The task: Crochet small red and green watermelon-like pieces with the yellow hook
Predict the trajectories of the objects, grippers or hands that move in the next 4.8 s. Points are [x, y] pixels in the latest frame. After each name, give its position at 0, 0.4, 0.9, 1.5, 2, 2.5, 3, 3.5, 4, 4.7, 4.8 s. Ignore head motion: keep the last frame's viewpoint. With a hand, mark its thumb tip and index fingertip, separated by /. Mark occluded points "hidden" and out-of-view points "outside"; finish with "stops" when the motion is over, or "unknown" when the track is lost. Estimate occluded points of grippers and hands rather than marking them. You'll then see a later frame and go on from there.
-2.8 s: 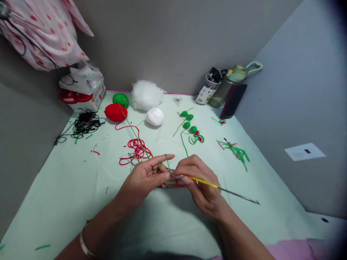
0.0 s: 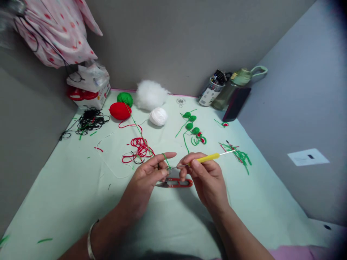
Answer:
yellow-handled crochet hook: [206, 159] [205, 162] [182, 202] [206, 183] [195, 192] [208, 171] [202, 165] [208, 164] [212, 161] [200, 197] [198, 202]
left hand: [171, 169]/[175, 155] [172, 167]/[173, 153] [173, 168]/[170, 150] [173, 167]/[167, 148] [175, 169]/[169, 150] [167, 167]/[170, 155] [171, 172]/[174, 154] [170, 166]/[170, 153] [168, 165]/[167, 150] [171, 168]/[170, 152] [171, 168]/[173, 155]
right hand: [191, 160]/[183, 164] [188, 161]/[179, 163] [175, 181]/[162, 178] [181, 172]/[173, 170] [178, 173]/[166, 169] [185, 167]/[178, 167] [183, 167]/[177, 169] [189, 167]/[179, 169] [194, 165]/[185, 166] unknown

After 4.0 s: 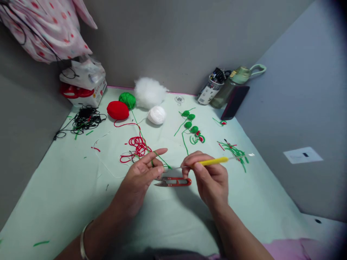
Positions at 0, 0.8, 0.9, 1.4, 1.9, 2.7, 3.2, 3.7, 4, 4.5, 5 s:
yellow-handled crochet hook: [211, 162] [199, 198] [198, 203] [186, 202] [205, 162] [209, 174] [205, 184] [202, 193] [206, 160] [208, 177] [208, 163]
left hand: [167, 165]/[166, 150] [171, 169]/[169, 152] [170, 168]/[172, 155] [175, 169]/[170, 151] [169, 170]/[170, 155] [168, 169]/[170, 155] [173, 171]/[171, 152] [171, 170]/[173, 154] [166, 171]/[171, 158] [170, 170]/[170, 154] [168, 168]/[169, 153]

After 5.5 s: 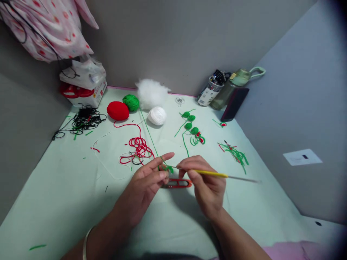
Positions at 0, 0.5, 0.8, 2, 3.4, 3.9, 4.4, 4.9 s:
yellow-handled crochet hook: [210, 173] [203, 166] [203, 168] [195, 200] [217, 165] [213, 164] [202, 210] [210, 174]
left hand: [169, 170]/[173, 155] [176, 174]/[175, 159] [175, 172]/[174, 158] [177, 171]/[174, 155] [171, 169]/[172, 168] [169, 170]/[172, 169] [171, 170]/[170, 166] [175, 173]/[176, 164]
right hand: [189, 169]/[180, 167] [183, 168]/[176, 168] [183, 168]/[177, 168] [175, 180]/[168, 174] [199, 164]/[190, 165] [196, 164]/[187, 165] [181, 182]/[170, 178] [187, 169]/[180, 169]

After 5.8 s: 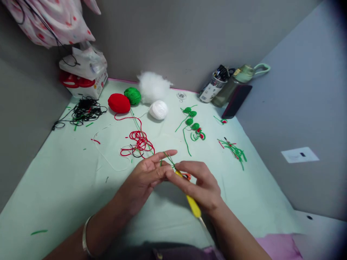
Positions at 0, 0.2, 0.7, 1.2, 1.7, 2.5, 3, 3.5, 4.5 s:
yellow-handled crochet hook: [191, 201] [216, 159] [218, 166] [209, 156] [213, 177] [209, 153] [212, 181] [209, 165] [212, 158]
right hand: [177, 176]/[167, 176] [195, 162]/[185, 162] [195, 163]/[186, 160] [193, 161]/[184, 162] [187, 170]/[178, 167] [195, 157]/[188, 160] [185, 171]/[175, 169] [189, 164]/[180, 163] [192, 162]/[183, 163]

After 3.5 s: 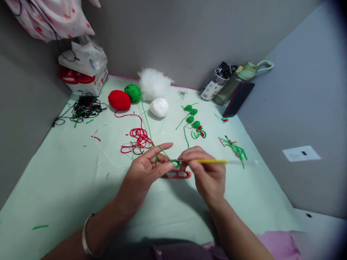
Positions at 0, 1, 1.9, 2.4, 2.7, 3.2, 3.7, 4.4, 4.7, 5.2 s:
yellow-handled crochet hook: [210, 162] [214, 155] [207, 185] [210, 160] [210, 186] [209, 160] [218, 152] [186, 197] [211, 153] [218, 154]
left hand: [176, 161]/[172, 145] [175, 161]/[176, 149] [177, 162]/[179, 148] [178, 165]/[179, 152] [173, 160]/[173, 146] [176, 162]/[171, 142] [171, 160]/[175, 151] [174, 161]/[176, 147] [175, 163]/[173, 146] [172, 160]/[176, 152]
right hand: [190, 161]/[181, 160] [193, 159]/[184, 160] [182, 170]/[174, 165] [190, 160]/[183, 160] [183, 169]/[174, 166] [188, 161]/[179, 160] [202, 154]/[194, 155] [175, 175]/[165, 174] [194, 158]/[184, 159] [201, 155]/[192, 156]

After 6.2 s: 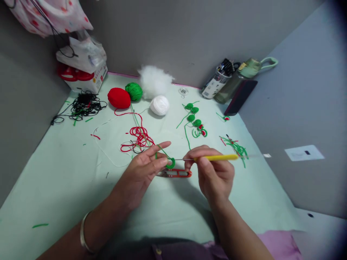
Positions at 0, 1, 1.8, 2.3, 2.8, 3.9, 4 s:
yellow-handled crochet hook: [219, 157] [213, 150] [212, 159] [183, 194] [190, 189] [186, 193] [212, 169]
left hand: [172, 158]/[171, 143] [174, 159]/[176, 148] [177, 160]/[176, 150] [172, 158]/[170, 143] [176, 160]/[173, 143] [173, 157]/[174, 147] [173, 157]/[173, 148]
right hand: [198, 159]/[188, 157] [198, 154]/[190, 157] [192, 156]/[185, 156] [174, 173]/[166, 168] [178, 165]/[171, 162] [174, 171]/[165, 170] [186, 162]/[179, 159]

